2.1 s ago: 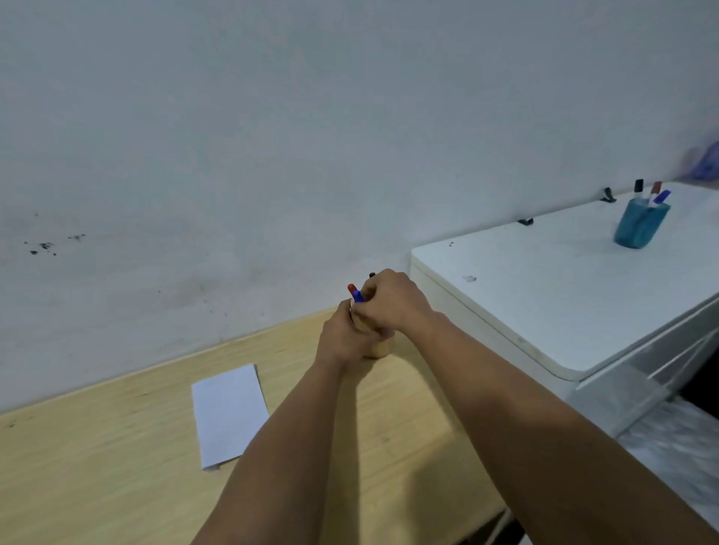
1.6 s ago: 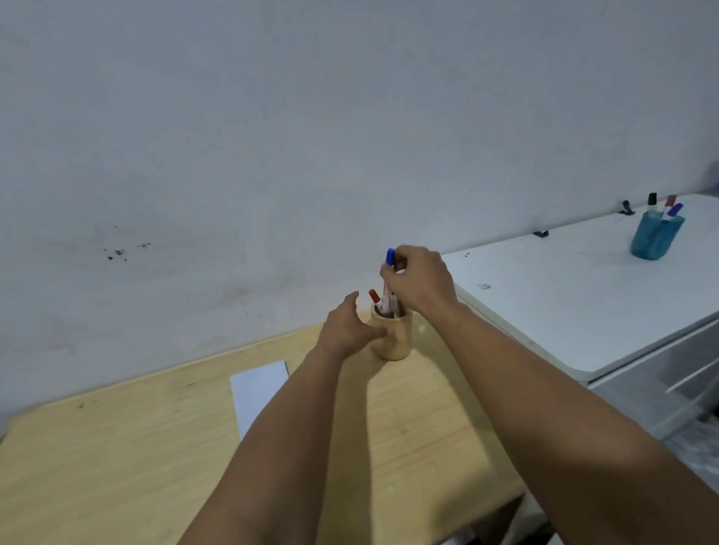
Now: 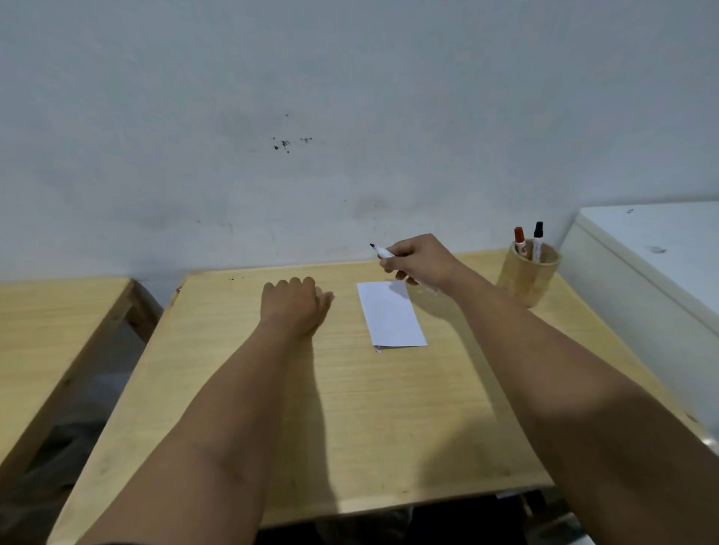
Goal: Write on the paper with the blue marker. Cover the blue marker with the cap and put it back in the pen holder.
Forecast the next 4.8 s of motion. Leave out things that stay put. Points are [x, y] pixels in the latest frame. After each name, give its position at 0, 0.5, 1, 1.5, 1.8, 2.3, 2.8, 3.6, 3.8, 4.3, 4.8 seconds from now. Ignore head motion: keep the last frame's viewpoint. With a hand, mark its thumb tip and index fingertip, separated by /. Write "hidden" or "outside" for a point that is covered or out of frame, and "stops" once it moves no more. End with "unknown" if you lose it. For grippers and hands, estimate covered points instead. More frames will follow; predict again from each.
blue marker with white barrel: [388, 255] [428, 220] [398, 276] [387, 282] [384, 283] [408, 240] [390, 261] [474, 241] [545, 197] [540, 227] [533, 238]
blue marker cap: hidden [307, 299] [307, 299] [307, 299] [307, 299] [307, 299] [357, 274] [453, 227] [535, 167] [542, 211] [534, 225]
red marker cap: [519, 234] [519, 234] [519, 234] [519, 234] [519, 234] [519, 234] [519, 234] [519, 234] [519, 234] [519, 234] [534, 219]
left hand: [327, 295]/[304, 295] [379, 330]/[366, 295] [381, 331]/[361, 294] [373, 335]/[351, 299] [372, 336]/[352, 299] [375, 329]/[354, 309] [318, 277]/[317, 274] [453, 215]/[455, 224] [520, 181]/[500, 171] [543, 283]/[513, 250] [551, 283]/[517, 251]
right hand: [385, 265]/[383, 266] [417, 224]/[411, 218] [376, 262]/[373, 280] [364, 280]/[365, 295] [362, 284]/[364, 296] [382, 223]/[385, 236] [403, 272]/[405, 263] [477, 260]/[482, 249] [543, 221]/[543, 208] [528, 236]/[542, 231] [534, 223]/[535, 230]

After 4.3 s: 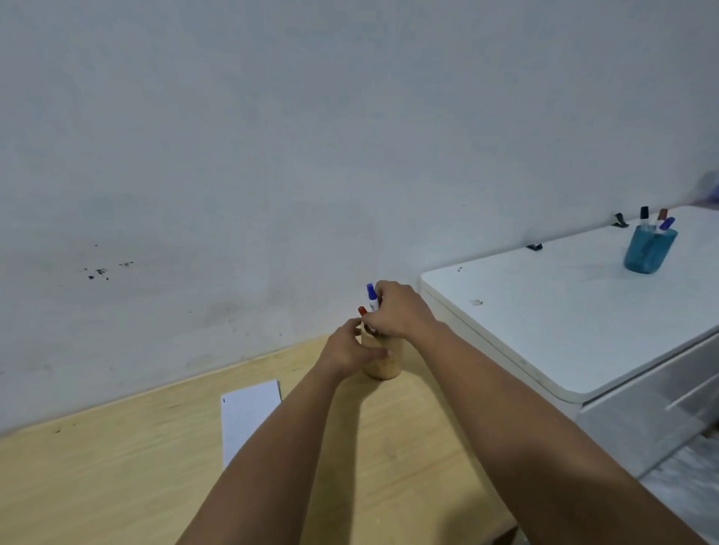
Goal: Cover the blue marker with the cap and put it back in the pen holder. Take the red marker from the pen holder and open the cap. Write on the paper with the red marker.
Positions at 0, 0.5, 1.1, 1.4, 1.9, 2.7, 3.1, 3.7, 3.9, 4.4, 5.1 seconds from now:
blue marker with white barrel: [374, 305] [372, 316] [369, 329] stops
blue marker cap: [371, 291] [368, 304] [365, 320] stops
red marker with white barrel: [365, 317] [368, 315] [318, 271] [246, 379] [250, 355] [268, 360] [258, 368] [253, 383] [253, 389] [252, 389] [254, 353]
red marker cap: [362, 310] [368, 298] [299, 258] hidden hidden [134, 453] stops
left hand: [390, 355]/[366, 326] [394, 354]/[368, 327] [271, 285]/[279, 308] [186, 323]/[177, 381] [131, 406]/[106, 424] [231, 451]/[228, 424] [235, 452]/[221, 407] [237, 451]/[212, 408] [234, 451]/[213, 406] [230, 453]/[209, 409] [229, 449]/[211, 414]
right hand: [366, 315]/[377, 308] [368, 302]/[372, 307] [310, 273]/[303, 268] [202, 372]/[207, 378] [249, 362]/[251, 364] [276, 346]/[257, 333] [224, 356]/[225, 371] [223, 375]/[222, 388] [228, 388]/[229, 402] [225, 393]/[231, 407] [229, 337]/[227, 353]

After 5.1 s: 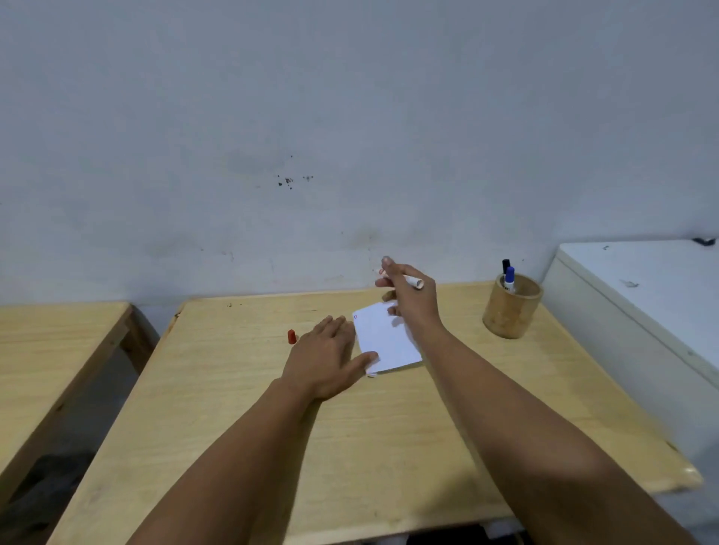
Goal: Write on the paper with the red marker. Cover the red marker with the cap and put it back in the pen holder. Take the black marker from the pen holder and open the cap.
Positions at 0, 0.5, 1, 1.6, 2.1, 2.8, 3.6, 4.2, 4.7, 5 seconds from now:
red marker with white barrel: [404, 279] [405, 302] [406, 295] [451, 278] [551, 242] hidden hidden [525, 286] stops
red marker cap: [291, 336] [322, 309] [361, 276] [473, 239] [562, 210] hidden hidden [528, 275] stops
black marker with white barrel: [506, 270] [506, 270] [506, 270] [506, 270] [506, 270] [511, 274] [499, 236] [388, 286] [412, 281] [426, 288]
black marker cap: [506, 265] [506, 265] [506, 265] [506, 265] [506, 265] [509, 265] [487, 220] [373, 287] [304, 328] [305, 329]
left hand: [373, 354]/[350, 324] [293, 337]/[298, 335] [362, 262]/[361, 270] [432, 252]/[425, 263] [510, 284]/[474, 250] [530, 317]/[508, 288] [460, 245]/[440, 254] [276, 245]/[271, 291] [323, 325]/[298, 330] [356, 319]/[342, 311]
right hand: [389, 259]/[380, 273] [412, 311]/[415, 306] [412, 302]/[413, 293] [449, 289]/[460, 284] [552, 250]/[552, 236] [519, 278]/[511, 278] [495, 240]/[487, 231] [389, 293]/[388, 302] [413, 287]/[412, 286] [421, 270]/[423, 269]

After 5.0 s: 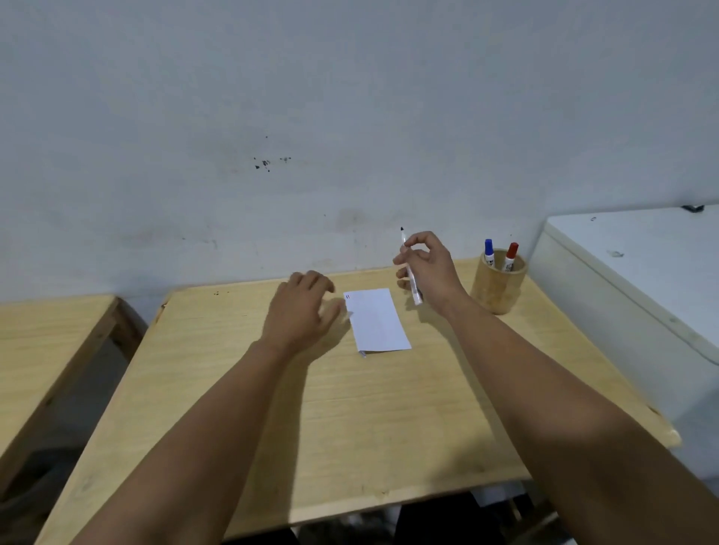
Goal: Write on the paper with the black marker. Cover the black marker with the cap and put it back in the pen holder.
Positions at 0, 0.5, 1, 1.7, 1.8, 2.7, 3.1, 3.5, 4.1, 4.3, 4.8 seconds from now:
black marker with white barrel: [410, 267] [385, 263] [377, 293] [373, 294] [372, 292] [393, 249] [372, 273] [388, 252] [413, 242] [430, 240] [508, 244]
black marker cap: [292, 314] [293, 316] [293, 316] [293, 316] [293, 316] [287, 301] [284, 295] [342, 232] [380, 230] [395, 229] [505, 210]
left hand: [340, 301]/[327, 294] [360, 340]/[353, 320] [359, 341]/[337, 319] [359, 338]/[336, 316] [359, 339]/[336, 316] [279, 301]/[266, 295] [284, 300]/[283, 293] [339, 226]/[339, 227] [379, 219]/[381, 222] [394, 219]/[394, 224] [497, 217]/[496, 200]
right hand: [404, 250]/[406, 249] [369, 257]/[361, 266] [359, 289]/[359, 302] [353, 291]/[353, 302] [354, 292]/[353, 304] [400, 244]/[399, 248] [383, 284]/[381, 272] [399, 260]/[398, 252] [421, 249]/[419, 240] [432, 243]/[430, 235] [509, 255]/[501, 245]

